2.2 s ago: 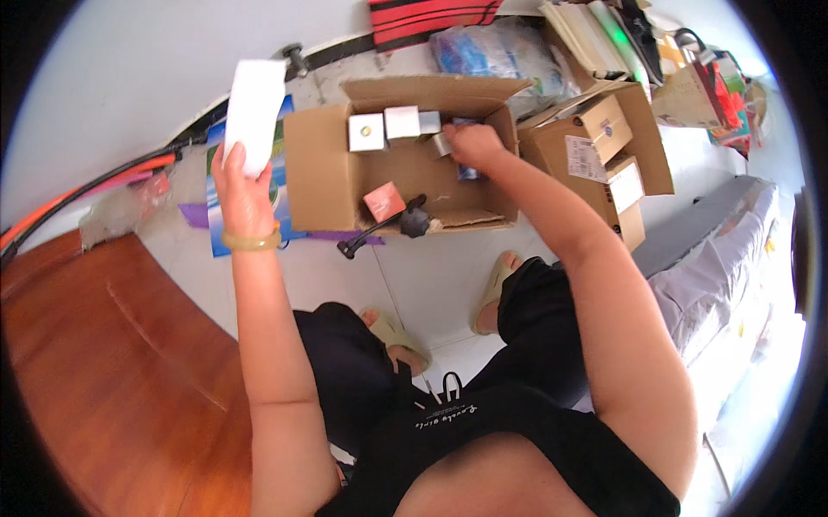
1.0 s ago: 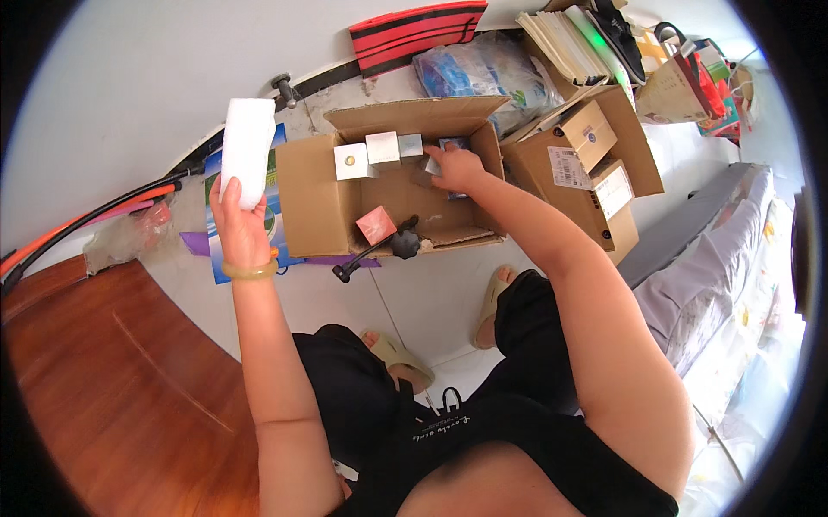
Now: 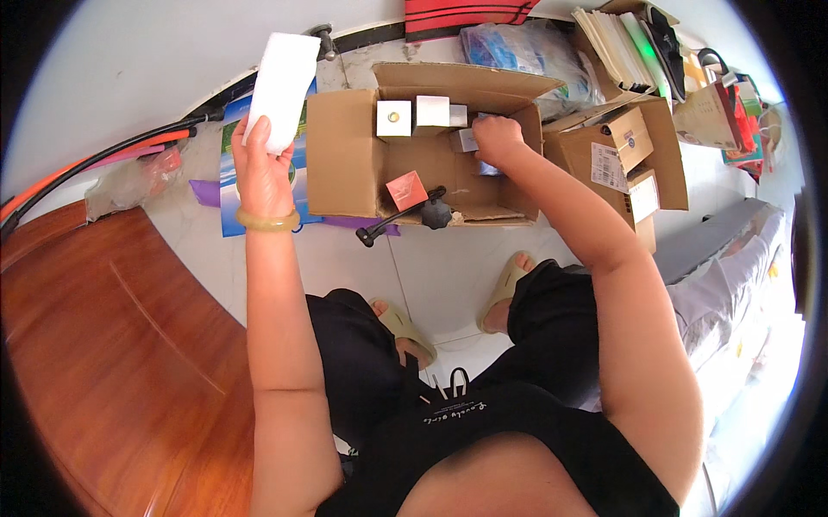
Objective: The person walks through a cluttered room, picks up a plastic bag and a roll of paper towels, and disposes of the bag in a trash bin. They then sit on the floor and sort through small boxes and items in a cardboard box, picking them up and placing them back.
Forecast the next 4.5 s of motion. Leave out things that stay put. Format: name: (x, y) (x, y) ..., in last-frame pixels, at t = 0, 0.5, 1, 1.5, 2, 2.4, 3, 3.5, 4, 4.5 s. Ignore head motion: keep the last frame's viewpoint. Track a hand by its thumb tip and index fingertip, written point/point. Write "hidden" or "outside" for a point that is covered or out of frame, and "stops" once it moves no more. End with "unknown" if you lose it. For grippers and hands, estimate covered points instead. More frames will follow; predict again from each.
white foam packing block: (282, 92) (281, 94) (281, 96) (281, 98) (293, 96) (328, 101) (377, 186) (372, 154) (369, 152) (369, 161)
orange cosmetics box: (406, 191) (401, 191) (395, 196) (392, 192) (392, 155) (393, 154) (422, 153) (465, 150) (535, 76) (556, 142)
crumpled clear plastic wrap: hidden hidden hidden hidden hidden hidden (470, 179) (546, 171) (601, 143) (598, 191)
left hand: (255, 118)/(253, 113) (256, 122)/(253, 113) (255, 123)/(253, 113) (256, 125)/(254, 114) (265, 123)/(259, 112) (302, 126)/(282, 108) (356, 195)/(348, 150) (366, 163)/(335, 136) (357, 165)/(330, 137) (351, 177)/(326, 143)
right hand: (477, 150)/(477, 136) (394, 199)/(401, 180) (400, 209)/(396, 178) (402, 205)/(400, 178) (400, 175)/(406, 137) (402, 177)/(407, 142) (442, 168)/(427, 134) (516, 154)/(496, 119) (608, 86)/(571, 89) (605, 142)/(568, 149)

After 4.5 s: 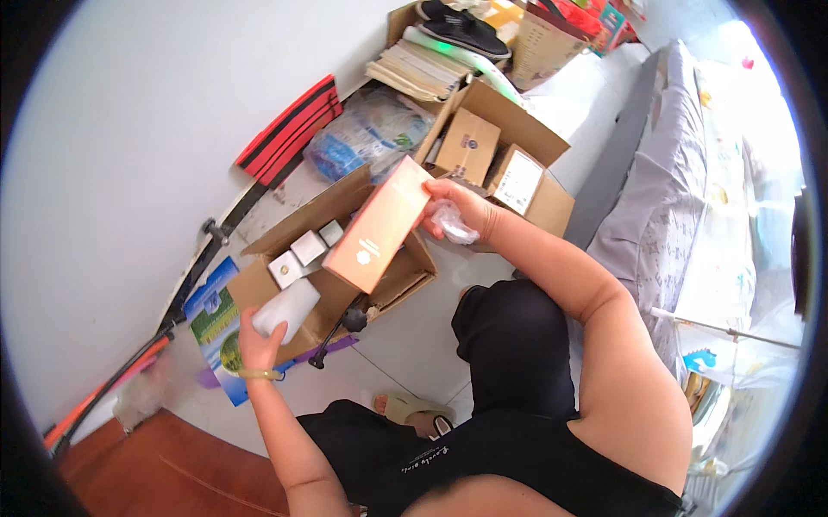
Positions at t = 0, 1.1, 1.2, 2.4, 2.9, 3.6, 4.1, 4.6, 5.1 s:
white foam packing block: (287, 310) hidden hidden (327, 290) stops
orange cosmetics box: (379, 225) (489, 150) (485, 150) (421, 146) (428, 140) (501, 175) (514, 176) (510, 168) (502, 135)
crumpled clear plastic wrap: (453, 222) (529, 187) (525, 187) hidden hidden (529, 212) (541, 210) (534, 208) (527, 226)
left hand: (285, 326)/(257, 310) (385, 269)/(374, 233) (404, 251)/(385, 202) (403, 174)/(382, 125) (398, 164)/(385, 108) (502, 225)/(470, 192) (512, 226)/(487, 193) (497, 206)/(477, 164) (481, 113)/(477, 70)
right hand: (429, 181)/(409, 209) (541, 147)/(515, 157) (537, 146)/(512, 157) (496, 169)/(496, 137) (511, 190)/(523, 167) (532, 168)/(520, 144) (544, 171)/(537, 142) (544, 170)/(537, 152) (523, 190)/(509, 188)

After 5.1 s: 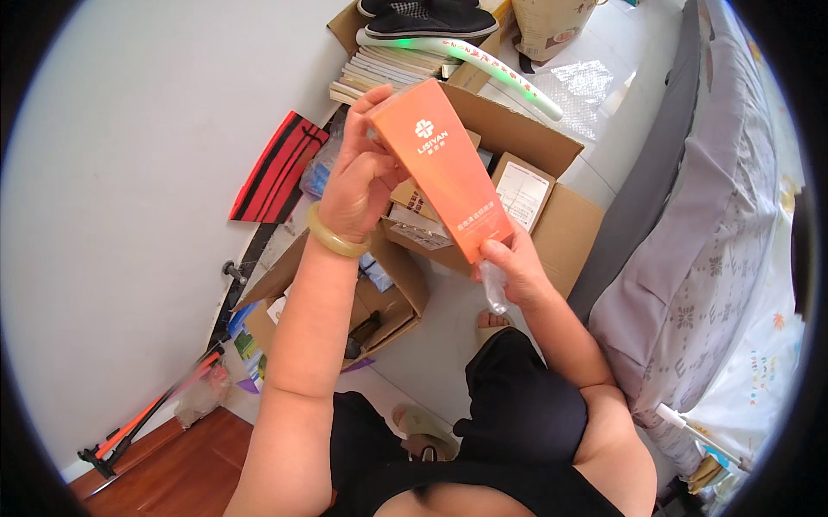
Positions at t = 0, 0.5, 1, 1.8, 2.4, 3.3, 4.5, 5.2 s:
orange cosmetics box: (444, 171) (447, 169) (447, 168) (559, 179) (631, 176) (548, 179) (489, 200) (488, 200)
crumpled clear plastic wrap: (494, 286) (483, 291) (484, 293) (553, 251) (602, 218) (545, 225) hidden (535, 211)
small brown parcel with shipping label: (520, 195) (520, 195) (520, 195) (520, 195) (516, 193) (454, 158) stops
left hand: (393, 156)/(388, 88) (395, 133)/(429, 106) (396, 132)/(430, 106) (543, 225)/(535, 130) (525, 220)/(499, 142) (470, 216)/(475, 207) (456, 256)/(459, 243) (415, 200)/(405, 159)
right hand: (483, 242)/(479, 229) (475, 245)/(471, 235) (474, 247)/(475, 242) (532, 194)/(579, 156) (629, 185)/(667, 179) (539, 183)/(579, 159) (497, 217)/(512, 182) (543, 171)/(539, 158)

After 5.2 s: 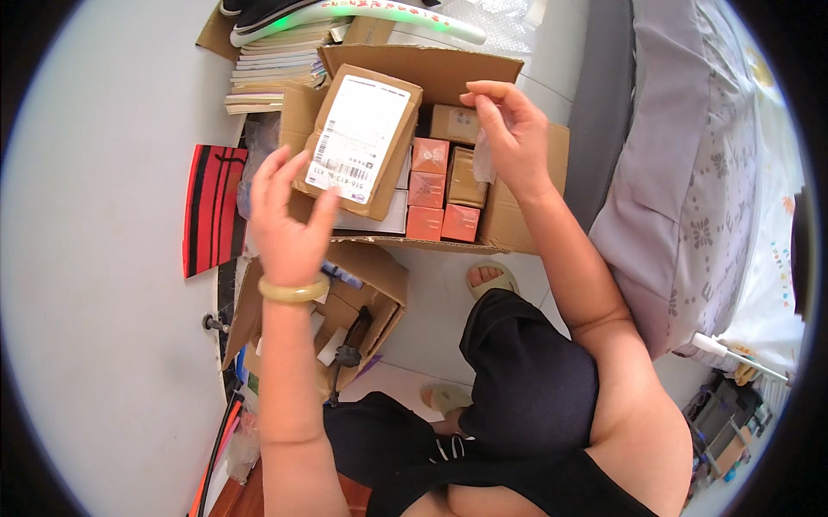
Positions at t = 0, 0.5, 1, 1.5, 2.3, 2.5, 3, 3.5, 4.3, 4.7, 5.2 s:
crumpled clear plastic wrap: (485, 153) (499, 152) (515, 146) hidden hidden hidden hidden (360, 301) (345, 209) (335, 101) (389, 319)
small brown parcel with shipping label: (360, 140) (295, 112) (466, 152) (477, 157) (469, 178) (469, 182) (381, 244) (341, 320) (334, 319) (334, 319) (328, 326)
small brown parcel with purple logo: (361, 151) (361, 151) (361, 151) (361, 151) (361, 151) (361, 151) (361, 151) (361, 151) (356, 143) (301, 149) (325, 302)
black clamp mount with arm: (347, 352) (347, 352) (347, 352) (347, 352) (346, 337) (360, 342) (366, 340) (367, 348) (358, 347) stops
left hand: (340, 194)/(310, 153) (329, 167)/(269, 106) (492, 209)/(449, 151) (373, 342)/(365, 334) (359, 346)/(333, 326) (372, 351)/(356, 336) (381, 351)/(362, 334) (386, 352)/(361, 344) (370, 352)/(349, 336) (365, 350)/(345, 338) (343, 333)/(320, 308)
right hand: (479, 103)/(470, 90) (520, 100)/(509, 91) (534, 98)/(524, 88) (471, 146)/(476, 96) (511, 168)/(445, 147) (513, 162)/(438, 155) (477, 266)/(355, 182) (313, 335)/(354, 302) (411, 148)/(333, 146) (369, 174)/(291, 92) (355, 324)/(320, 251)

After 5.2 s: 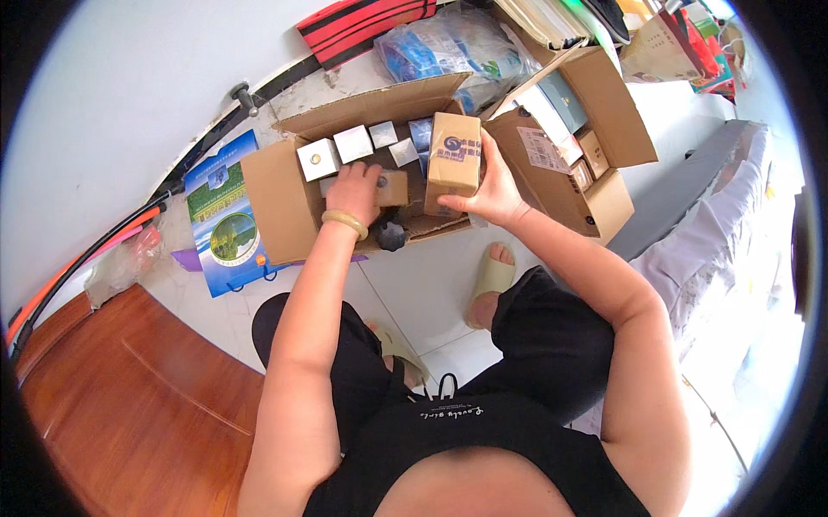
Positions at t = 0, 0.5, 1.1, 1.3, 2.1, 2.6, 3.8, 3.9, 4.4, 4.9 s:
crumpled clear plastic wrap: (479, 218) (452, 220) (476, 207) (464, 218) (464, 203) (476, 185) (462, 201) (455, 205) hidden hidden
small brown parcel with purple logo: (454, 160) (410, 177) (422, 198) (423, 205) (425, 201) (454, 190) (422, 193) (416, 198) (407, 205) (375, 210)
black clamp mount with arm: (389, 233) (389, 233) (383, 235) (385, 233) (363, 208) (379, 215) (376, 216) (382, 223) (365, 216) hidden
left hand: (370, 210)/(375, 171) (364, 201)/(352, 173) (371, 234)/(352, 221) (412, 242)/(385, 225) (332, 243)/(344, 212) (352, 246)/(369, 219) (350, 231)/(357, 220) (352, 228)/(363, 220) (342, 204)/(345, 197) (348, 199)/(351, 190)
right hand: (441, 201)/(472, 126) (415, 216)/(420, 143) (418, 199)/(428, 139) (409, 225)/(416, 166) (409, 190)/(413, 170) (441, 175)/(451, 157) (469, 201)/(443, 181) (460, 208)/(438, 188) (454, 211)/(429, 189) (397, 224)/(383, 198)

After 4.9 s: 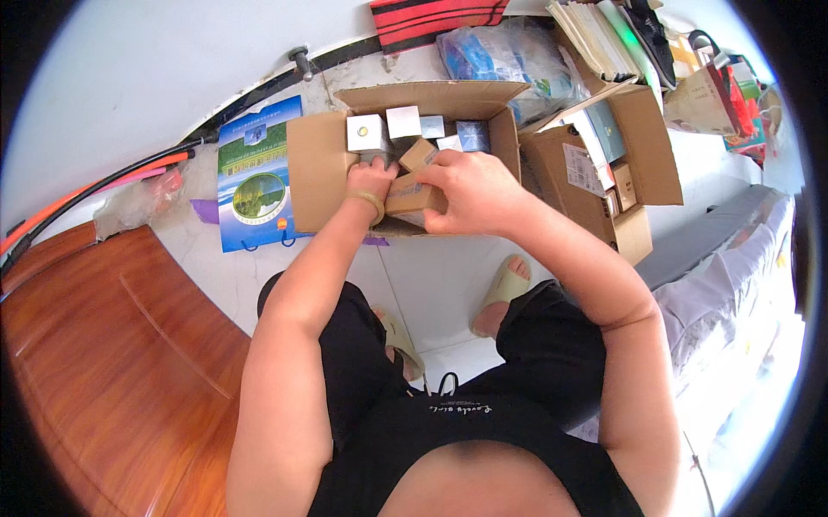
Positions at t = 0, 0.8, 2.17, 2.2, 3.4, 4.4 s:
small brown parcel with purple logo: (417, 194) (420, 188) (405, 189) (403, 190) (441, 211) (488, 214)
left hand: (384, 181)/(388, 174) (381, 204)/(378, 197) (462, 230)/(438, 229) (467, 230)/(440, 227) (460, 247)/(438, 229) (439, 225)/(432, 201)
right hand: (438, 210)/(428, 183) (442, 207)/(425, 174) (414, 200)/(391, 173) (416, 201)/(393, 174) (455, 214)/(434, 201) (506, 224)/(488, 196)

